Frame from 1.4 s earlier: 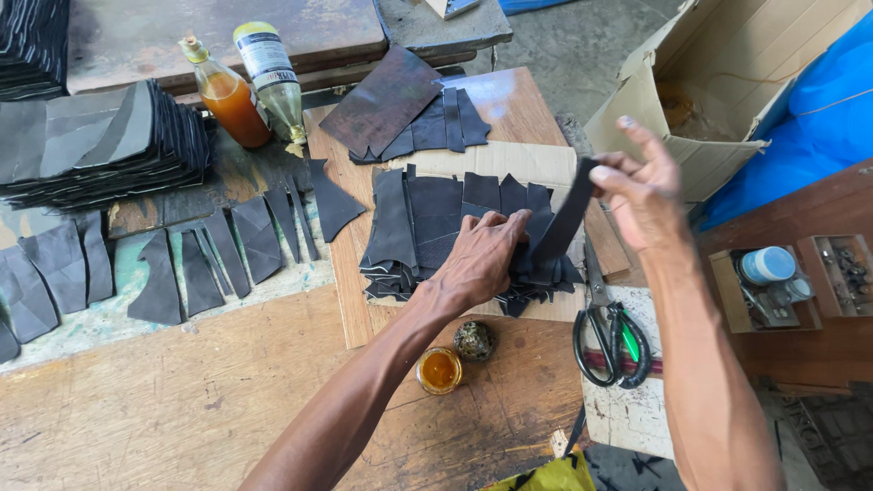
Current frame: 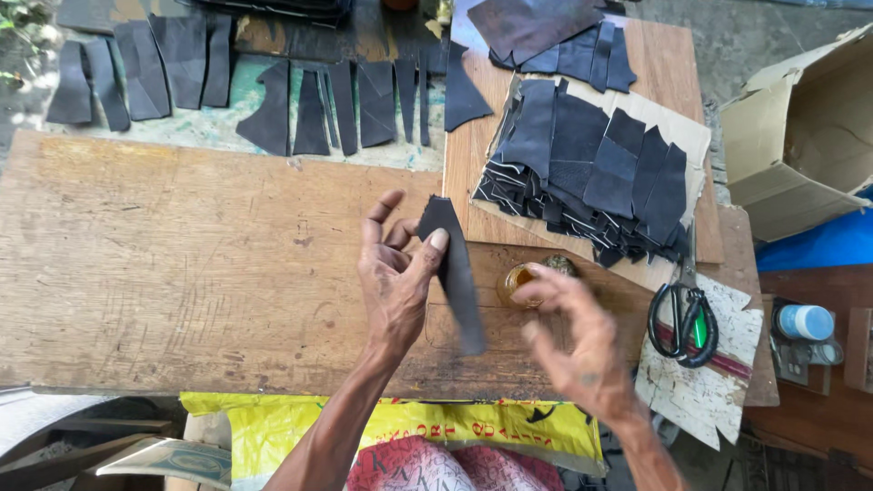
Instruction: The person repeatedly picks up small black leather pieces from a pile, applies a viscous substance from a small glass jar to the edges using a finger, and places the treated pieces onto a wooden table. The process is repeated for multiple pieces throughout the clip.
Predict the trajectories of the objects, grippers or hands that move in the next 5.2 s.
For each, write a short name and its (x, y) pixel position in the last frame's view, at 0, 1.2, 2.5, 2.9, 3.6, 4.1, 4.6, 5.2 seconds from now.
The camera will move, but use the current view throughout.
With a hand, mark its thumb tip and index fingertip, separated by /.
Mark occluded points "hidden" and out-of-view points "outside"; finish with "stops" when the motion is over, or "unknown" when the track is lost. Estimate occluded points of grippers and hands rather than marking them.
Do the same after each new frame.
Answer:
narrow tapered black leather strip: (454, 270) (472, 289) (520, 312) (516, 308) (519, 314) (523, 319) (498, 285) (490, 284)
left hand: (443, 242)/(405, 198) (469, 299)/(466, 246) (522, 334)/(522, 241) (520, 324)/(520, 235) (517, 331)/(524, 244) (519, 337)/(527, 251) (501, 300)/(488, 224) (494, 300)/(483, 230)
right hand: (542, 324)/(537, 276) (552, 314)/(533, 295) (558, 288)/(558, 235) (554, 301)/(549, 261) (555, 291)/(556, 245) (559, 283)/(562, 233) (567, 311)/(548, 293) (545, 318)/(531, 294)

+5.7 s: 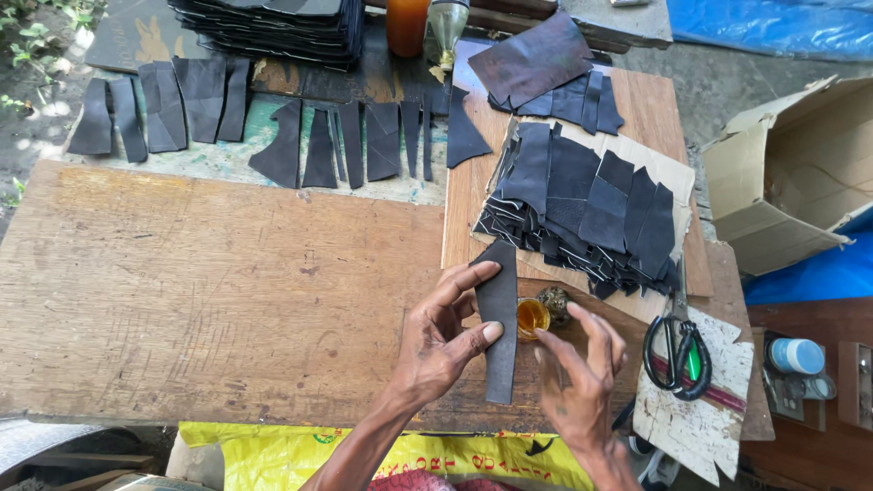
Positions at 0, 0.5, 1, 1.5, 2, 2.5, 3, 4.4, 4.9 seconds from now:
narrow tapered black leather strip: (499, 318) (511, 303) (517, 303) (513, 299) (510, 294) (504, 284) (498, 276) (477, 269) (487, 273)
left hand: (503, 333)/(496, 268) (521, 338)/(508, 260) (527, 339)/(516, 257) (524, 336)/(511, 253) (525, 340)/(506, 248) (524, 341)/(496, 236) (521, 335)/(486, 230) (506, 323)/(461, 223) (515, 329)/(472, 225)
right hand: (539, 355)/(540, 335) (560, 366)/(565, 320) (550, 348)/(547, 301) (546, 354)/(543, 304) (546, 355)/(536, 308) (545, 365)/(538, 332) (552, 363)/(539, 313) (553, 352)/(531, 330) (550, 361)/(546, 325)

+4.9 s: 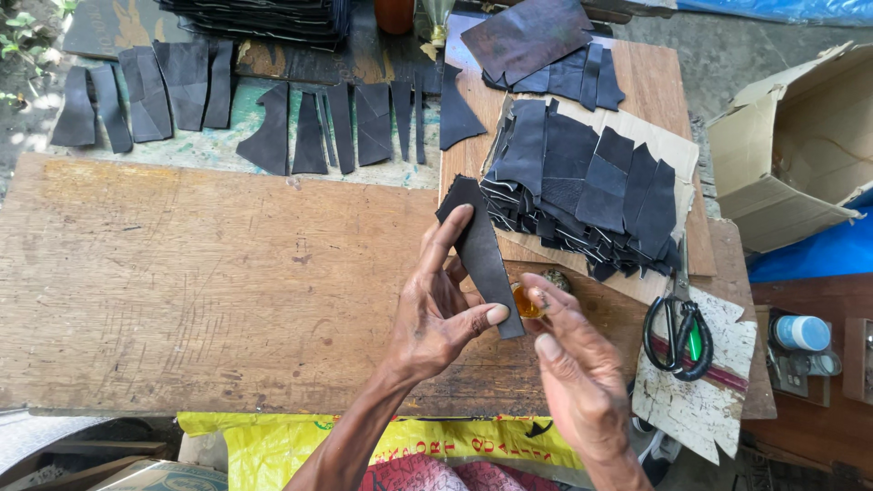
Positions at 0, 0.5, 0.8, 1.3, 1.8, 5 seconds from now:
narrow tapered black leather strip: (482, 255) (476, 252) (473, 252) (473, 252) (506, 306) (254, 82)
left hand: (510, 312)/(466, 206) (507, 312)/(463, 203) (505, 309)/(458, 204) (500, 309)/(455, 204) (496, 361)/(506, 251) (256, 118)/(249, 122)
right hand: (546, 344)/(542, 309) (533, 350)/(518, 304) (526, 354)/(516, 309) (532, 363)/(520, 320) (534, 317)/(533, 280) unknown

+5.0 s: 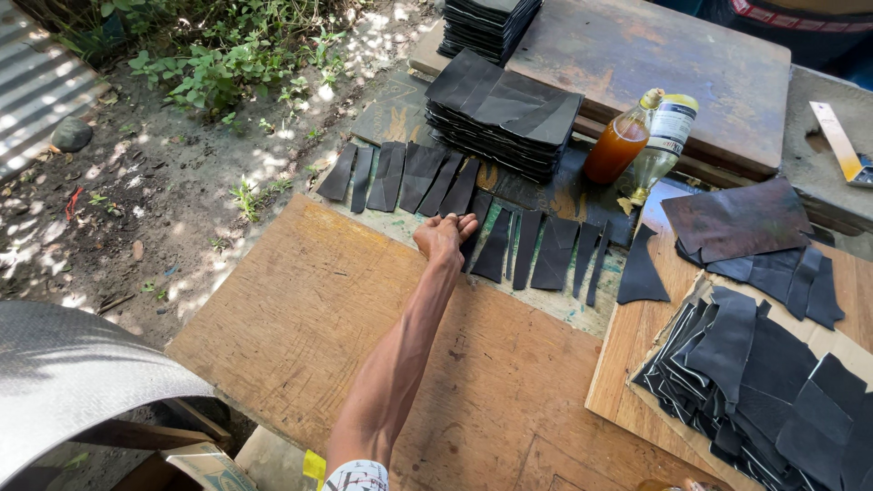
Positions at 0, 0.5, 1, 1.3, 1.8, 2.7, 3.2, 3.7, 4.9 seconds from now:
left hand: (453, 216)/(445, 216) (456, 212)/(448, 213) (450, 211)/(459, 215) (437, 319)/(438, 305) (508, 420)/(515, 401) (743, 344)/(727, 294) (713, 335)/(735, 279) (720, 338)/(756, 278) (715, 328)/(730, 298)

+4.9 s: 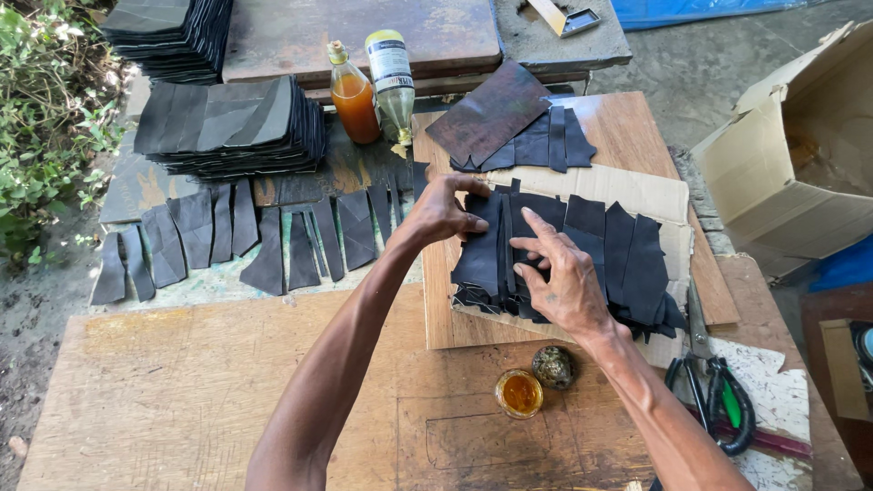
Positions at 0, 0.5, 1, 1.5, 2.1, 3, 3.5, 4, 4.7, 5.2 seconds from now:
wide notched black leather piece: (480, 241) (480, 241) (480, 245) (479, 245) (480, 244) (480, 243) (469, 241) (477, 242) (470, 245) (414, 365)
left hand: (485, 228)/(487, 195) (489, 232)/(490, 195) (487, 233)/(488, 195) (489, 234)/(491, 195) (491, 233)/(489, 194) (490, 233)/(488, 194) (474, 215)/(480, 183) (481, 216)/(483, 188) (474, 217)/(475, 190) (428, 333)/(428, 297)
right hand: (516, 271)/(526, 208) (513, 270)/(527, 205) (521, 263)/(524, 206) (508, 274)/(516, 208) (529, 240)/(537, 177) (527, 235)/(536, 163) (517, 279)/(527, 208) (501, 300)/(518, 217) (537, 271)/(535, 215) (555, 421)/(514, 391)

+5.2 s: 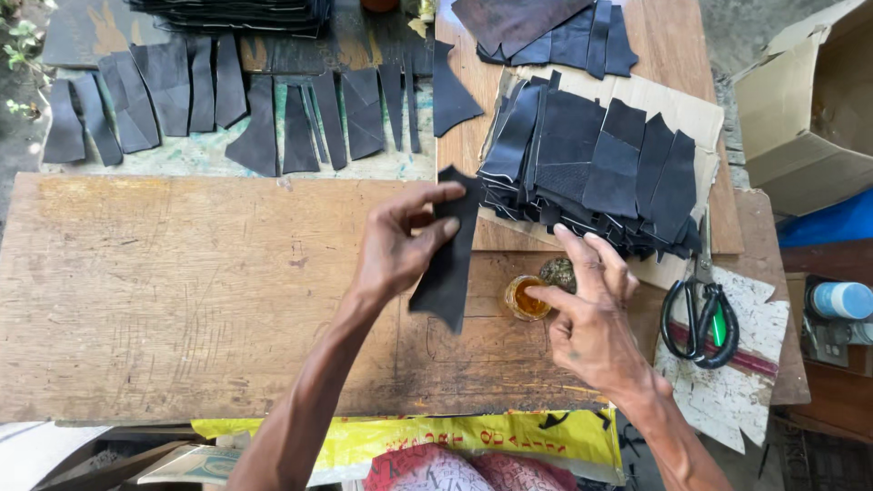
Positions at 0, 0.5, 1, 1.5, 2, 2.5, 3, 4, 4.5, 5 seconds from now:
wide notched black leather piece: (447, 250) (424, 322) (438, 338) (462, 331) (472, 331) (503, 344) (498, 339) (501, 342) (498, 328) (494, 324)
left hand: (456, 223)/(460, 186) (429, 315)/(427, 269) (444, 333)/(442, 281) (472, 339)/(463, 273) (482, 336)/(477, 264) (512, 352)/(505, 266) (507, 347)/(503, 260) (511, 347)/(509, 259) (509, 337)/(504, 250) (507, 330)/(499, 244)
right hand: (568, 321)/(532, 291) (577, 321)/(540, 303) (572, 317)/(536, 306) (549, 324)/(535, 304) (549, 314)/(556, 299) (542, 308)/(543, 259) (538, 323)/(530, 288) (548, 326)/(536, 270) (534, 335)/(533, 284) (537, 348)/(539, 300)

